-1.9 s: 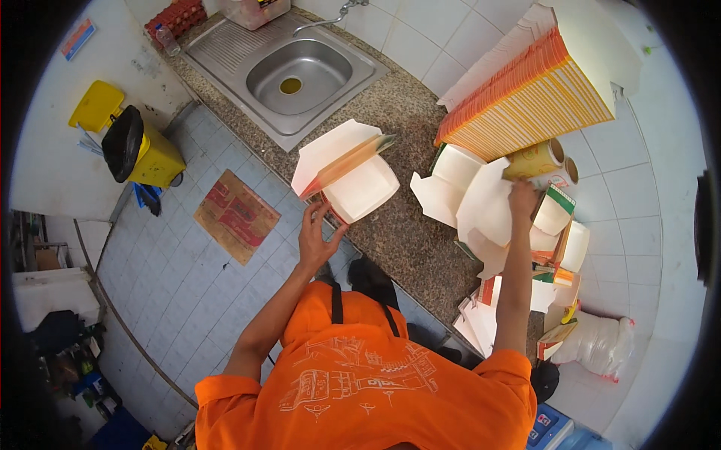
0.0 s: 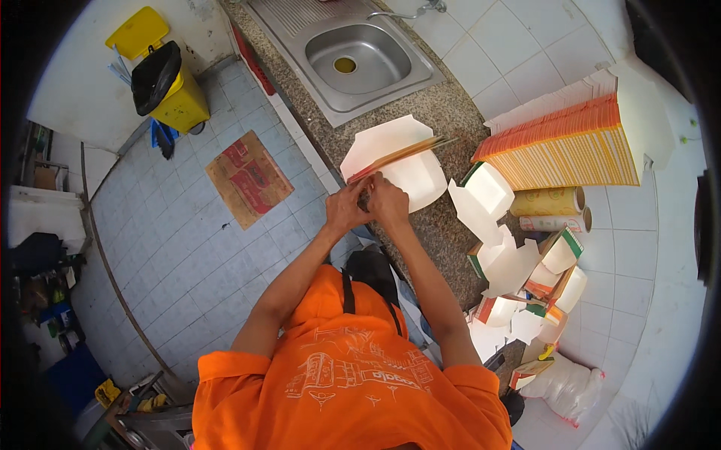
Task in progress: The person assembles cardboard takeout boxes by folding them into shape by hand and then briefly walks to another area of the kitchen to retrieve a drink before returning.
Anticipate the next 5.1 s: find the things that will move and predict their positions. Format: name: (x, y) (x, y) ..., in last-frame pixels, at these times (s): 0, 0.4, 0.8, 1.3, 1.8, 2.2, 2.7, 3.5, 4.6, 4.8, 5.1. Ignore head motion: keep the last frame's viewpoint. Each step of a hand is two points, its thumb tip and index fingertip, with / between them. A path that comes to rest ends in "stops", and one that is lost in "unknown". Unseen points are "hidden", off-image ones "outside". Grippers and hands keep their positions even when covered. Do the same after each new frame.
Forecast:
white and orange takeout box: (484, 196) (484, 196) (484, 196) (490, 199) (496, 183) (415, 175) (421, 197) (409, 166) (409, 163) (407, 170) (410, 174)
left hand: (376, 209)/(369, 175) (387, 212)/(369, 176) (388, 210)/(369, 176) (389, 207)/(373, 178) (377, 208)/(378, 196) (384, 211)/(387, 202) (387, 209)/(389, 201) (384, 203)/(382, 200) (394, 204)/(373, 166) (399, 200)/(378, 166) (391, 201)/(380, 168)
right hand: (370, 182)/(378, 184) (420, 150)/(426, 154) (427, 145)/(424, 150) (488, 176)/(484, 173) (457, 172)/(460, 159) (435, 164)/(433, 154) (437, 175)/(437, 169) (397, 193)/(403, 181) (385, 165)/(391, 166) (435, 141)/(438, 146) (436, 147)/(435, 153)

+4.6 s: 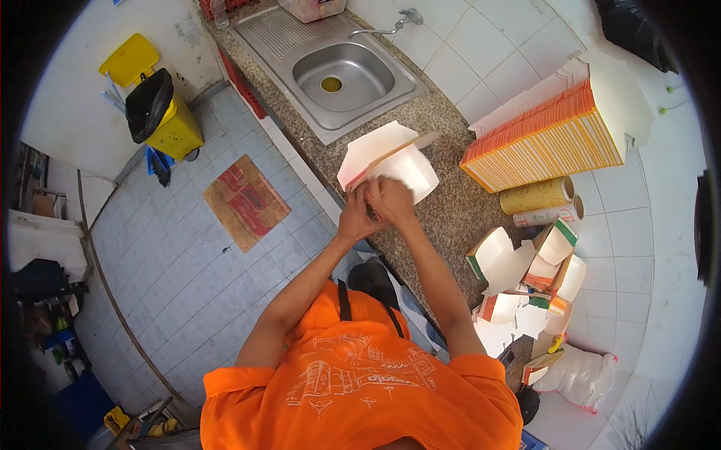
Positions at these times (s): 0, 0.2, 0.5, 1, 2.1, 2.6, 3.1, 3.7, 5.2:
stack of nested takeout boxes: (384, 164) (387, 167) (389, 170) (397, 171) (390, 167) (391, 168) (392, 171) (384, 173) (395, 175)
white and orange takeout box: (498, 259) (498, 259) (498, 259) (502, 260) (408, 180) (410, 180) (408, 175) (400, 184) (411, 191)
white and orange takeout box: (501, 307) (501, 307) (501, 307) (501, 307) (501, 307) (501, 307) (501, 307) (501, 307) (446, 229)
left hand: (392, 214)/(369, 179) (396, 210)/(373, 178) (389, 211)/(375, 179) (391, 210)/(375, 177) (388, 216)/(384, 211) (386, 213)/(382, 201) (378, 210)/(371, 181) (388, 224)/(395, 206) (381, 219)/(386, 213)
right hand: (380, 176)/(386, 178) (427, 150)/(430, 155) (428, 156)/(428, 162) (486, 258)/(479, 256) (432, 169)/(443, 166) (392, 215)/(392, 203) (375, 189)/(382, 187) (424, 150)/(422, 156) (454, 238)/(459, 232)

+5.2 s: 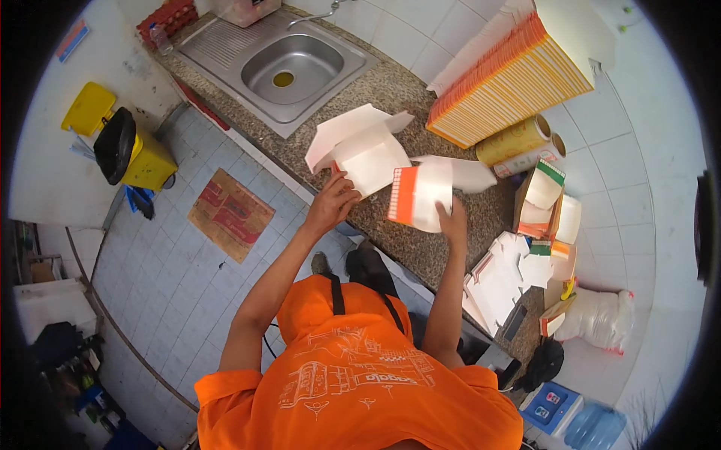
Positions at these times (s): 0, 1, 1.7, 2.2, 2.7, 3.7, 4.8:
stack of nested takeout boxes: (357, 151) (354, 151) (361, 153) (360, 150) (365, 149) (378, 149) (372, 149)
white and orange takeout box: (426, 193) (378, 157) (381, 156) (379, 156) (377, 161) (389, 158) hidden
white and orange takeout box: (544, 186) (544, 186) (544, 186) (544, 186) (544, 186) (553, 178) (393, 152)
left hand: (354, 198)/(356, 190) (359, 196)/(352, 192) (354, 195)/(345, 170) (357, 192)/(341, 163) (369, 190)/(346, 159) (371, 193)/(366, 177) (385, 198)/(379, 193)
right hand: (435, 201)/(440, 194) (402, 145)/(414, 131) (344, 168)/(357, 166) (341, 174)/(351, 170) (400, 132)/(399, 131) (580, 172)/(580, 166) (391, 183)/(393, 170)

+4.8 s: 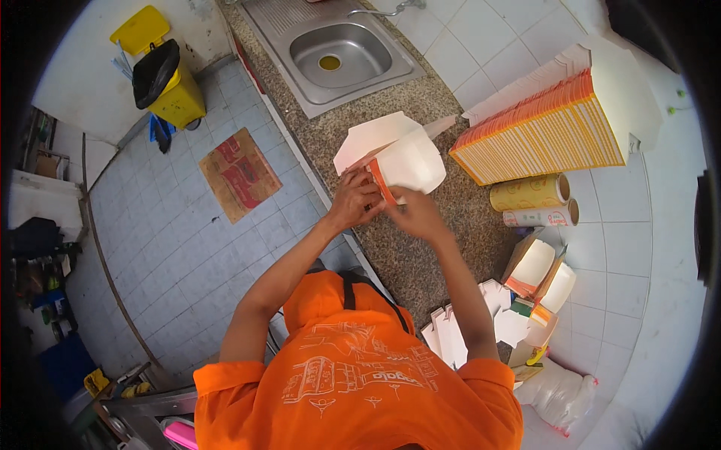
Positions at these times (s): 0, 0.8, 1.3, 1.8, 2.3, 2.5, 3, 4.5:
stack of nested takeout boxes: (388, 155) (393, 158) (389, 158) (398, 157) (404, 158) (402, 156) (398, 153) (387, 159)
white and orange takeout box: (530, 267) (530, 267) (530, 267) (533, 267) (572, 280) (484, 228) (422, 212) (411, 163)
left hand: (384, 206)/(380, 200) (379, 193)/(370, 163) (399, 204)/(375, 167) (387, 197)/(372, 167) (385, 197)/(376, 169) (387, 195)/(383, 187) (386, 197)/(386, 194) (392, 200)/(381, 195)
right hand: (394, 193)/(400, 182) (368, 175)/(377, 167) (428, 135)/(427, 137) (561, 236)/(569, 233) (577, 293)/(577, 288) (503, 244)/(511, 227) (456, 202)/(457, 197) (435, 150)/(443, 141)

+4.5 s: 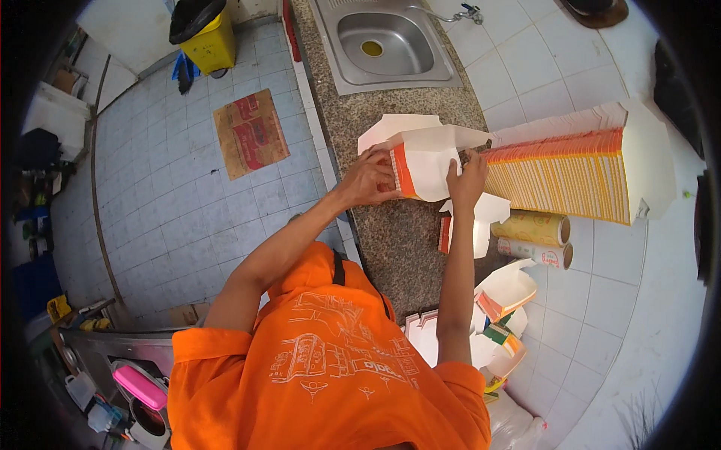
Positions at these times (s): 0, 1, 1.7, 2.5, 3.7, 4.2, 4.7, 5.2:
white and orange takeout box: (471, 228) (471, 228) (471, 228) (468, 232) (423, 154) (427, 162) stops
left hand: (400, 194)/(390, 187) (391, 189)/(392, 152) (403, 201)/(417, 188) (391, 192)/(403, 185) (393, 192)/(393, 186) (395, 188)/(392, 181) (386, 187)/(390, 160) (391, 184)/(390, 151)
right hand: (453, 158)/(464, 152) (389, 162)/(398, 164) (450, 146)/(448, 157) (492, 222)/(498, 225) (447, 152)/(453, 148) (454, 155)/(471, 149) (397, 176)/(405, 175) (385, 160)/(395, 158)

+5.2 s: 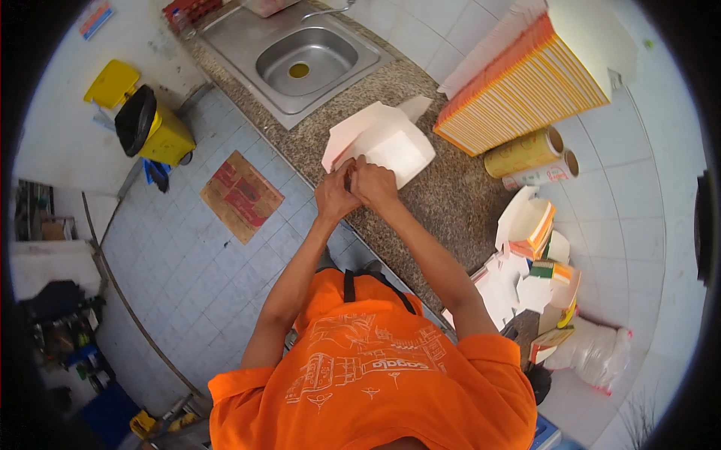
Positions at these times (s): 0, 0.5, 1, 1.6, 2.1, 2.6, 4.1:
white and orange takeout box: (526, 225) (526, 225) (526, 222) (423, 220) (376, 150) (392, 148) (392, 156)
left hand: (369, 186)/(353, 158) (373, 197)/(383, 180) (368, 199)/(375, 184) (371, 195)/(376, 186) (375, 195)/(374, 188) (377, 190)/(372, 186) (383, 197)/(385, 186)
right hand: (353, 169)/(362, 162) (417, 127)/(426, 124) (549, 226)/(569, 213) (448, 205)/(455, 198) (406, 131)/(411, 121) (406, 146)/(413, 122) (411, 115)/(408, 119)

